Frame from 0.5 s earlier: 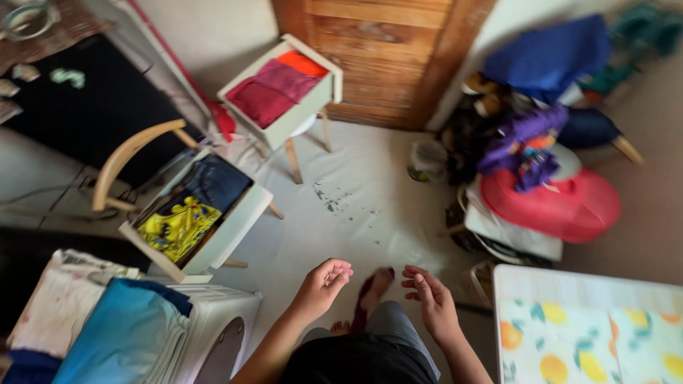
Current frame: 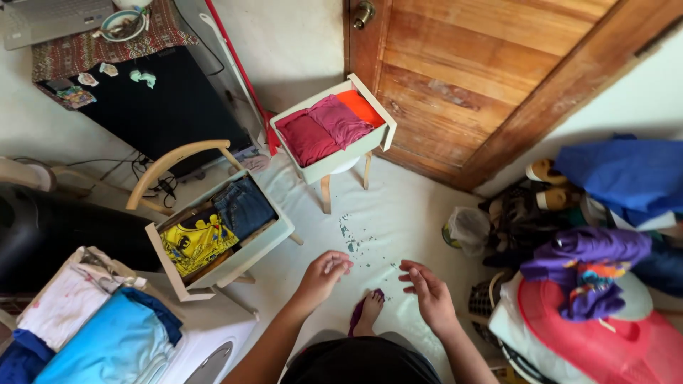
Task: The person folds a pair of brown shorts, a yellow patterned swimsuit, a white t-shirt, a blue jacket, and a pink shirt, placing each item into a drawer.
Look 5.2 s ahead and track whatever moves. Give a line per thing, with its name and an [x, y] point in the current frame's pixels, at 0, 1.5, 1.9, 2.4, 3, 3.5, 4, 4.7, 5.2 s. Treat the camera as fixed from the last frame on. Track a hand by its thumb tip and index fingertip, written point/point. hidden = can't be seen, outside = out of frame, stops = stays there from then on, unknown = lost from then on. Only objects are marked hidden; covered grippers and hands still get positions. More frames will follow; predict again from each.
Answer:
pink shirt: [339, 119] [339, 119] [345, 114] [382, 117] [490, 238] outside outside outside outside
left hand: [346, 265]/[349, 262] [335, 138]/[339, 149] [335, 140]/[340, 150] [379, 105]/[381, 111] [495, 206]/[509, 206] outside outside outside outside
right hand: [414, 270]/[403, 264] [358, 127]/[369, 124] [357, 113]/[357, 116] [410, 124]/[410, 125] [486, 267]/[489, 273] outside outside outside outside

